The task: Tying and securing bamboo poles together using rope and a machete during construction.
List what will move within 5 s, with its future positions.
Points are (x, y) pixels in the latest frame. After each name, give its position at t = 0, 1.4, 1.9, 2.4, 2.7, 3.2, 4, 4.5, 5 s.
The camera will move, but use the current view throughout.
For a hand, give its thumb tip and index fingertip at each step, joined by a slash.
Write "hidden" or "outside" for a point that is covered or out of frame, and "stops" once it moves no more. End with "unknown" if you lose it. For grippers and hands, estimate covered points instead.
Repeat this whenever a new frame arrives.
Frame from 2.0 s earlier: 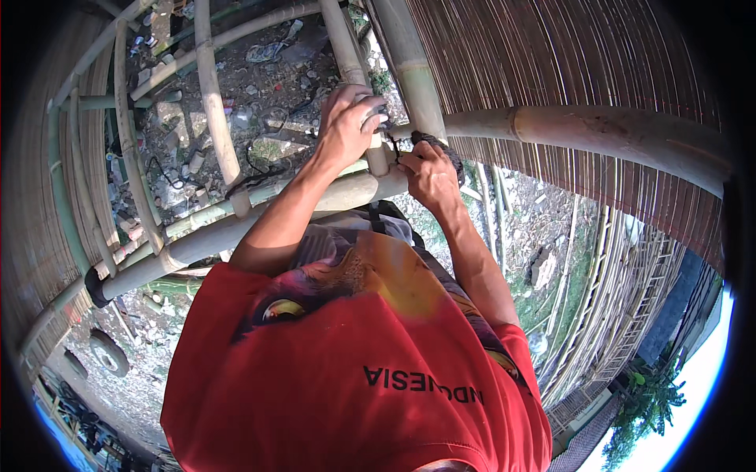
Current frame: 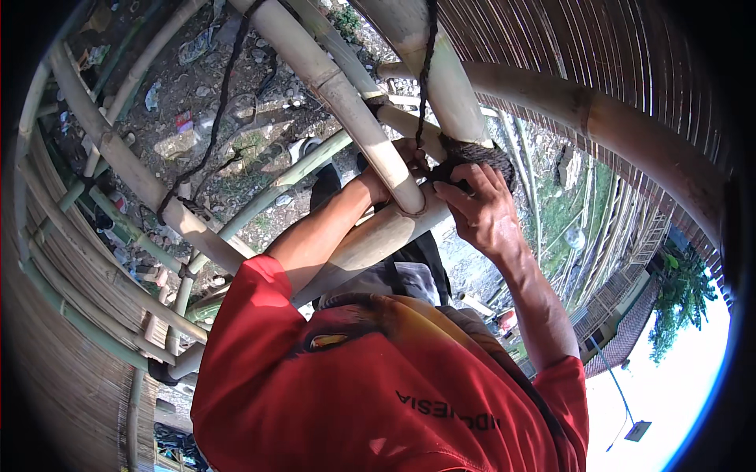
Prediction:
dark braided fiber rope: (470, 156) (426, 155) (452, 164) (485, 187) (467, 172) (537, 235) (513, 206) (531, 207) (483, 174)
left hand: (416, 153)/(418, 152) (380, 125)/(383, 128) (311, 158)/(315, 161) (374, 189)/(357, 144) (311, 165)/(291, 157) unknown
right hand: (454, 203)/(442, 187) (485, 198)/(468, 201) (510, 216)/(499, 221) (537, 253)/(532, 249) (526, 241)/(510, 229) (536, 253)/(530, 257) (612, 213)/(598, 203) (606, 208)/(611, 215) (517, 212)/(525, 208)

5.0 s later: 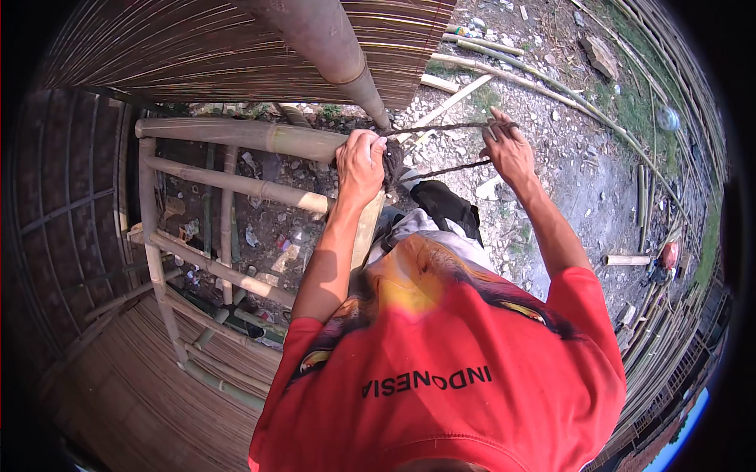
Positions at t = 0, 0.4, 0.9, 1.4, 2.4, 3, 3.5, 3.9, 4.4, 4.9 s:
dark braided fiber rope: (395, 156) (399, 156) (394, 164) (393, 153) (382, 159) (383, 160) (383, 156) (378, 156) (380, 153) (381, 161)
left hand: (382, 141)/(377, 142) (389, 136)/(384, 140) (378, 137)/(376, 143) (375, 137)/(374, 139) (402, 184)/(362, 144) (397, 179)/(363, 146) (399, 177)/(360, 142) (393, 165)/(356, 142) (391, 162)/(362, 137) (389, 168)/(362, 148)
right hand: (485, 148)/(489, 138) (547, 169)/(552, 162) (609, 89)/(618, 59) (671, 141)/(682, 136) (396, 109)/(391, 125) (353, 118)/(357, 128) (364, 118)/(366, 129) (367, 116)/(367, 126) (394, 107)/(385, 111) (348, 128)/(349, 134)

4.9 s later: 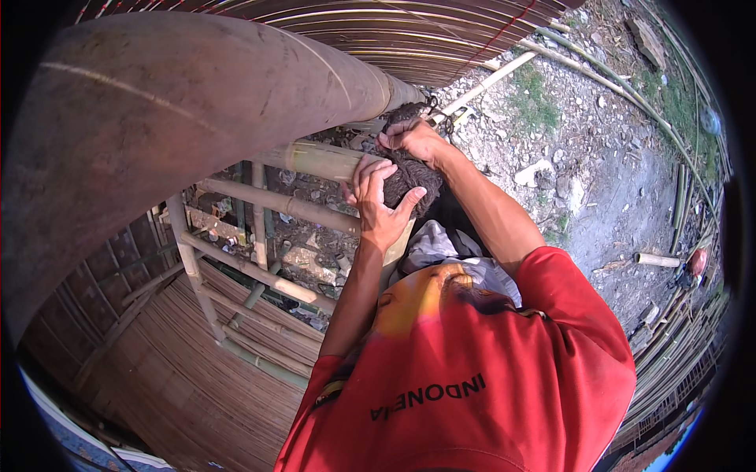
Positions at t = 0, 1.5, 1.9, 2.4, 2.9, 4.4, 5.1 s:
dark braided fiber rope: (413, 179) (410, 176) (412, 178) (405, 182) (409, 174) (395, 197) (392, 236)
left hand: (422, 192)/(393, 168) (319, 202)/(308, 199) (361, 158)/(363, 149) (359, 177)/(362, 169) (357, 172)/(357, 177) (355, 178)/(351, 182) (360, 181)/(356, 182)
right hand: (377, 138)/(379, 142) (400, 142)/(386, 142) (406, 137)/(394, 141) (387, 154)/(381, 153) (397, 151)/(381, 147) (378, 268)/(376, 237) (497, 365)/(508, 354)

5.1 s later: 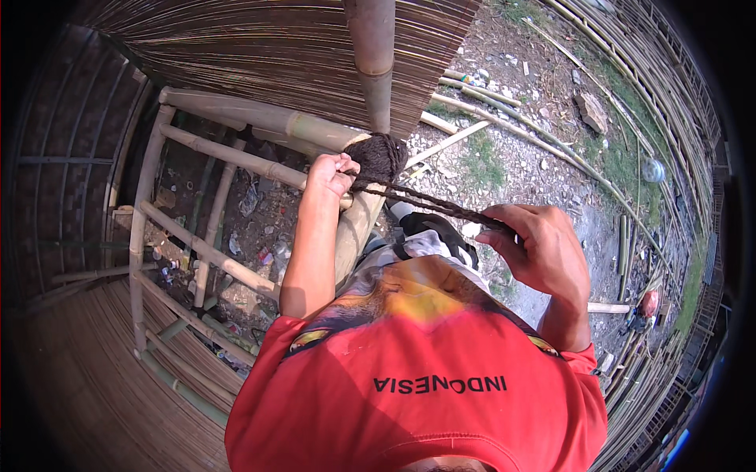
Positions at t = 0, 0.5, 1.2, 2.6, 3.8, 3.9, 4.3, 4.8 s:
dark braided fiber rope: (376, 163) (375, 160) (372, 166) (352, 199) (367, 169) stops
left hand: (342, 157)/(339, 154) (332, 160)/(336, 165) (322, 172)/(318, 175) (336, 160)/(336, 167) (329, 159)/(334, 170) (326, 158)/(331, 168) (331, 157)/(332, 168) (333, 152)/(334, 163)
right hand: (490, 234)/(497, 222) (589, 259)/(600, 212) (393, 133)/(390, 132) (356, 142)/(350, 139) (364, 137)/(362, 143) (360, 140)/(359, 144) (368, 131)/(373, 143) (381, 125)/(378, 142)

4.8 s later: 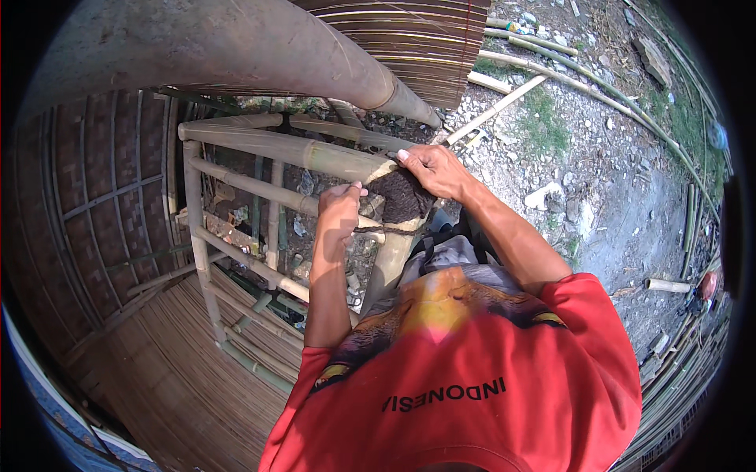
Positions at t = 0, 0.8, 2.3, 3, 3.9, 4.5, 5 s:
left hand: (359, 183)/(364, 191) (361, 178)/(373, 185) (422, 150)/(424, 161) (427, 148)/(417, 160) (383, 235)/(379, 226) (383, 231)/(377, 224) (383, 218)/(383, 212)
right hand: (405, 151)/(408, 162) (403, 202)/(404, 188) (433, 177)/(429, 183) (428, 211)/(423, 209) (410, 206)/(410, 212) (420, 215)/(423, 224) (407, 164)/(421, 148)

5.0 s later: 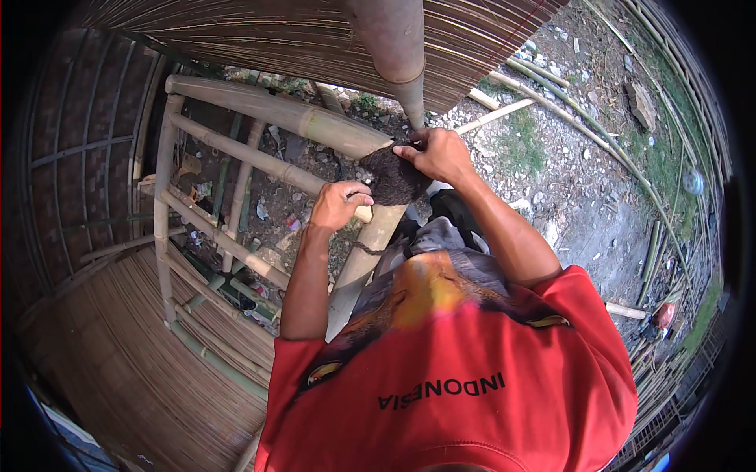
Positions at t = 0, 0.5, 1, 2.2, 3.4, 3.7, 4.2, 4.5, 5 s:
dark braided fiber rope: (393, 177) (400, 175) (399, 176) (391, 178) (364, 183) (365, 185) (395, 177) (402, 175) (406, 175)
left hand: (368, 200)/(368, 195) (369, 197)/(367, 191) (361, 198)/(361, 192) (361, 207)/(365, 203) (347, 196)/(332, 184) (346, 195)/(332, 188) (381, 224)/(366, 227) (335, 199)/(338, 199) (259, 163)/(247, 161)
right hand: (404, 148)/(418, 136) (411, 146)/(416, 143) (411, 147)/(419, 143) (441, 149)/(436, 156) (366, 219)/(357, 207) (360, 220)/(349, 210) (388, 215)/(375, 204) (400, 209)/(383, 201) (393, 202)/(389, 188)

